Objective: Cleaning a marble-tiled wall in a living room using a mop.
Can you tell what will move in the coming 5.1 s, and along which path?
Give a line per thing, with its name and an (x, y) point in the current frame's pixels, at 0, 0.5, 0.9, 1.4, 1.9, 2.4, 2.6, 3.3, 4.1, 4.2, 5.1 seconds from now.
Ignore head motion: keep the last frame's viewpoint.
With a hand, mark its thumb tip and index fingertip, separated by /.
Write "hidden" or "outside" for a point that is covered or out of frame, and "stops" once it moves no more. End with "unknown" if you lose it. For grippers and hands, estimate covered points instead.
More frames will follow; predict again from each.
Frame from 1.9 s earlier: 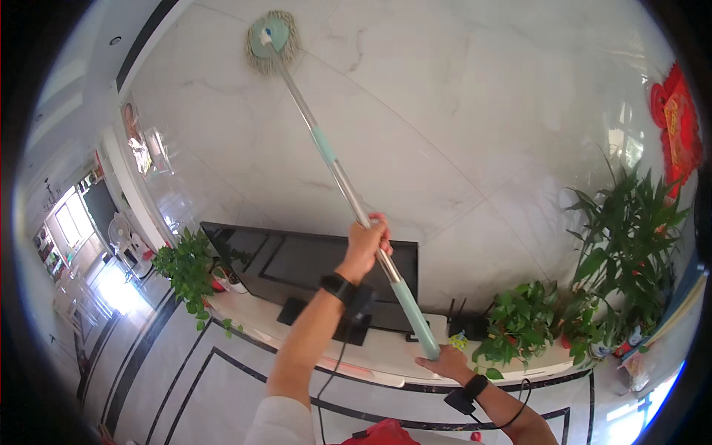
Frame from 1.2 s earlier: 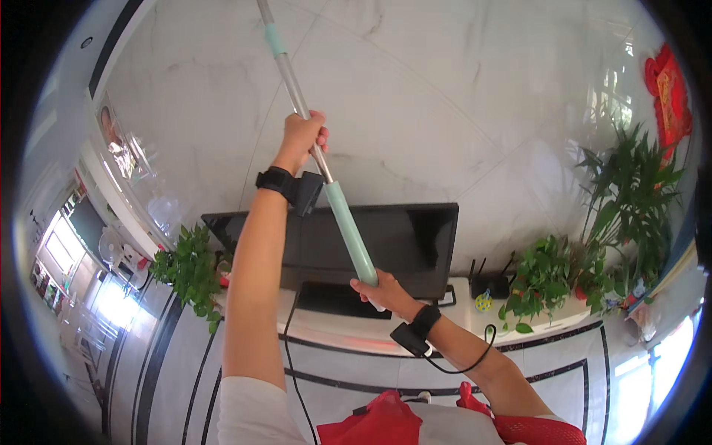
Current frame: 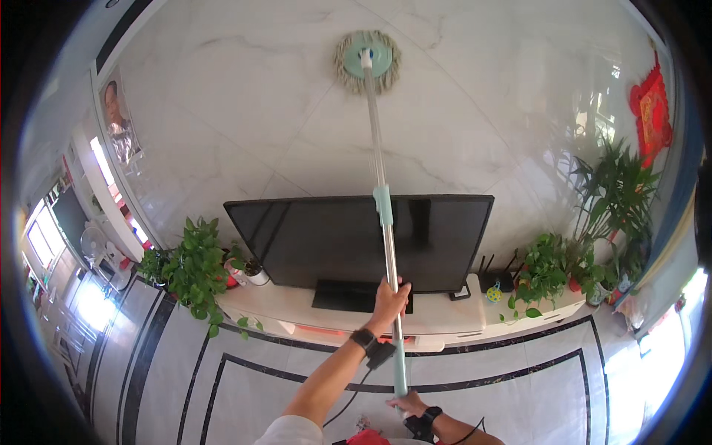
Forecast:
mint-green string mop with steel handle: (385, 217) (314, 53) (277, 33) (303, 137) (325, 215) (302, 157) (258, 86) (253, 123) (291, 237) (285, 221) (202, 100)
left hand: (410, 282)/(401, 277) (352, 156)/(341, 152) (319, 127)/(310, 129) (327, 242)/(321, 241) (335, 311)/(329, 309) (306, 262)/(302, 260) (285, 187)/(280, 188) (278, 223)/(275, 221) (296, 328)/(291, 325) (290, 313)/(285, 310) (222, 184)/(221, 185)
right hand: (386, 401)/(396, 405) (340, 290)/(349, 297) (299, 252)/(312, 263) (319, 340)/(325, 348) (323, 386)/(328, 396) (296, 345)/(300, 356) (279, 296)/(284, 307) (279, 322)/(287, 333) (296, 394)/(300, 402) (291, 382)/(296, 390) (226, 280)/(231, 289)

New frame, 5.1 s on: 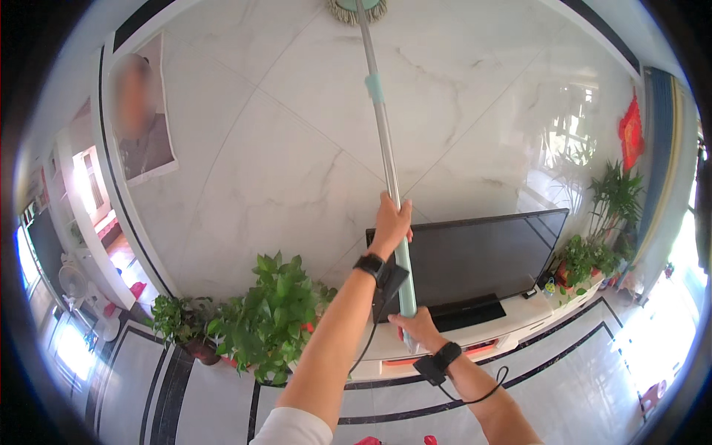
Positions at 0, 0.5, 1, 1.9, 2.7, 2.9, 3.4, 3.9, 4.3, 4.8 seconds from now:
mint-green string mop with steel handle: (377, 98) (368, 250) (369, 300) (293, 90) (331, 312) (333, 322) (295, 228) (231, 85) (249, 136) (291, 304)
left hand: (408, 201)/(395, 204) (399, 338)/(390, 338) (398, 380)/(387, 379) (327, 192)/(315, 193) (361, 389)/(352, 389) (365, 399)/(354, 399) (328, 325)/(318, 323) (271, 176)/(263, 179) (276, 238)/(268, 239) (316, 383)/(308, 381)
right hand: (390, 318)/(398, 328) (390, 417)/(397, 424) (389, 444)/outside (306, 315)/(312, 321) outside outside (334, 405)/(342, 412) (263, 285)/(273, 298) (278, 337)/(284, 347) outside

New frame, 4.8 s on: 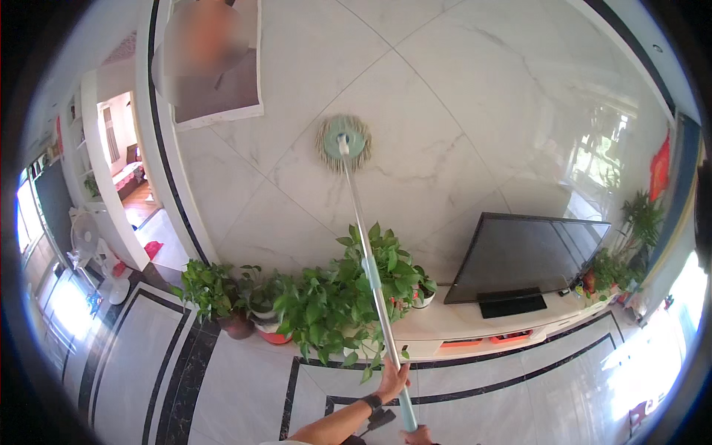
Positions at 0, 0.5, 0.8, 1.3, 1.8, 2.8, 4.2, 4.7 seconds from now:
mint-green string mop with steel handle: (373, 280) (355, 208) (328, 73) (329, 113) (344, 259) (307, 74) (255, 214) (257, 210)
left hand: (407, 363)/(396, 361) (390, 309)/(376, 307) (361, 179)/(347, 179) (357, 216)/(345, 217) (385, 346)/(373, 344) (350, 173)/(340, 174) (326, 247)/(330, 252) (336, 231)/(339, 235)
right hand: (398, 428)/(403, 432) (378, 387)/(385, 393) (340, 288)/(349, 297) (347, 320)/(354, 323) (386, 417)/(393, 411) (339, 289)/(353, 289) (402, 329)/(410, 318) (422, 304)/(431, 289)

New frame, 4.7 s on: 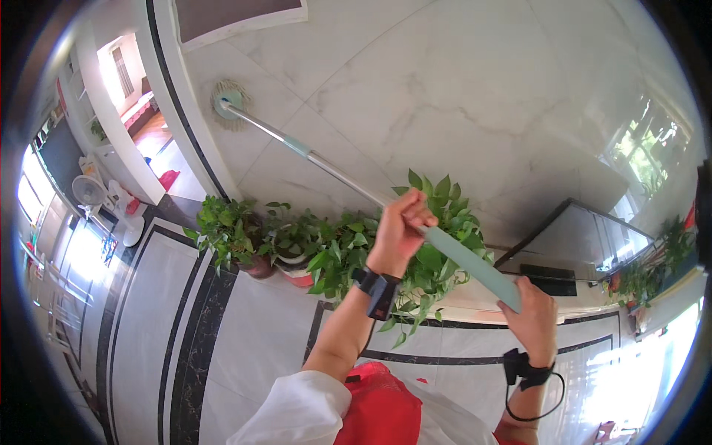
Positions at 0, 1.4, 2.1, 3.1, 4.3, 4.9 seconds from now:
mint-green string mop with steel handle: (303, 150) (552, 251) (323, 168) (478, 220) (443, 225) (295, 202)
left hand: (415, 190)/(420, 196) (627, 326)/(625, 332) (420, 193)/(425, 195) (587, 267)/(590, 269) (555, 253)/(560, 254) (353, 212)/(352, 211)
right hand: (504, 302)/(519, 289) (627, 399)/(636, 391) (513, 273)/(521, 257) (630, 348)/(642, 325) (627, 325)/(635, 305) (429, 276)/(436, 251)

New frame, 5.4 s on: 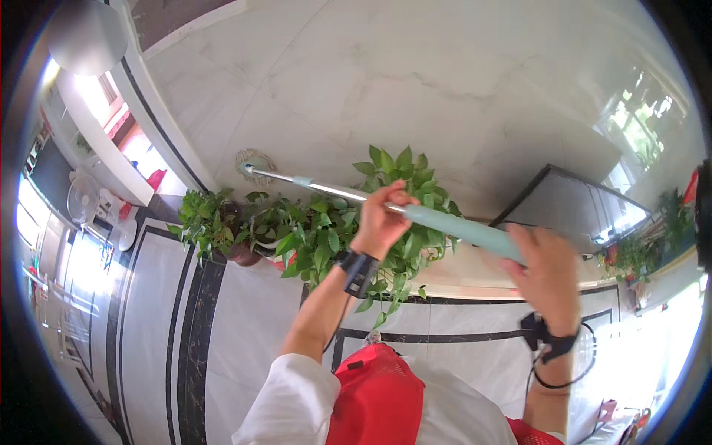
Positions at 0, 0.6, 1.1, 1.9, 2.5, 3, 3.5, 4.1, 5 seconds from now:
mint-green string mop with steel handle: (307, 182) (517, 234) (575, 236) (645, 67) (613, 103) (536, 227) (532, 254) (639, 217) (646, 222)
left hand: (399, 187)/(401, 184) (615, 302)/(618, 308) (625, 365)/(625, 369) (638, 182)/(623, 196) (608, 221)/(598, 217) (540, 327)/(535, 320) (536, 358)/(531, 358) (612, 291)/(606, 290) (621, 280)/(622, 277)
right hand: (509, 265)/(518, 234) (634, 403)/(652, 383) outside/(603, 438) (544, 304)/(553, 296) (517, 315)/(526, 306) (476, 388)/(482, 384) (474, 417)/(482, 412) (527, 371)/(526, 370) (549, 422)/(547, 411)

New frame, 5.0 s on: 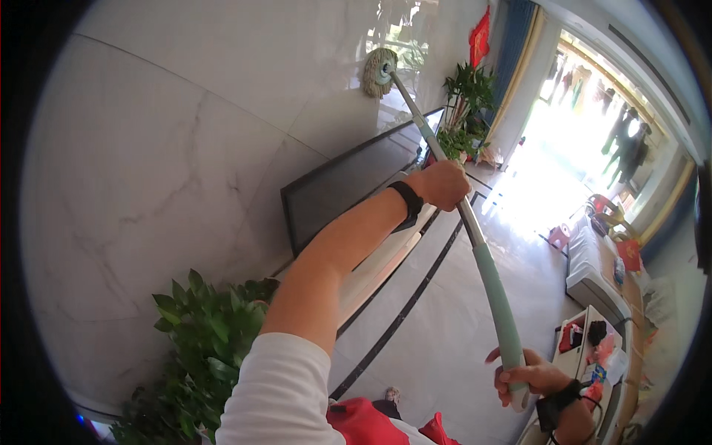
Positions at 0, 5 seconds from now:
mint-green string mop with steel handle: (429, 136) (551, 99)
left hand: (452, 197)/(451, 194) (585, 144)/(582, 140)

